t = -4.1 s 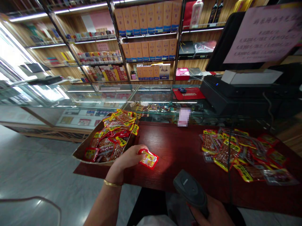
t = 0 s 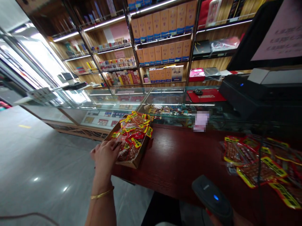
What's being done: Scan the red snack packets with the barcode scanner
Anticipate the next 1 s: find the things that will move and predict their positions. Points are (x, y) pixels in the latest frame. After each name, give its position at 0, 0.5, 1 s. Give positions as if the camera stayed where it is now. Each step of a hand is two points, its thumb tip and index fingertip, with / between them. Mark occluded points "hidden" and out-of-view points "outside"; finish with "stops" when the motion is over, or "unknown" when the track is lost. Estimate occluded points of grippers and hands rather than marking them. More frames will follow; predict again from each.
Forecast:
left hand: (119, 145)/(116, 146) (170, 153)/(172, 152) (171, 154)/(173, 153)

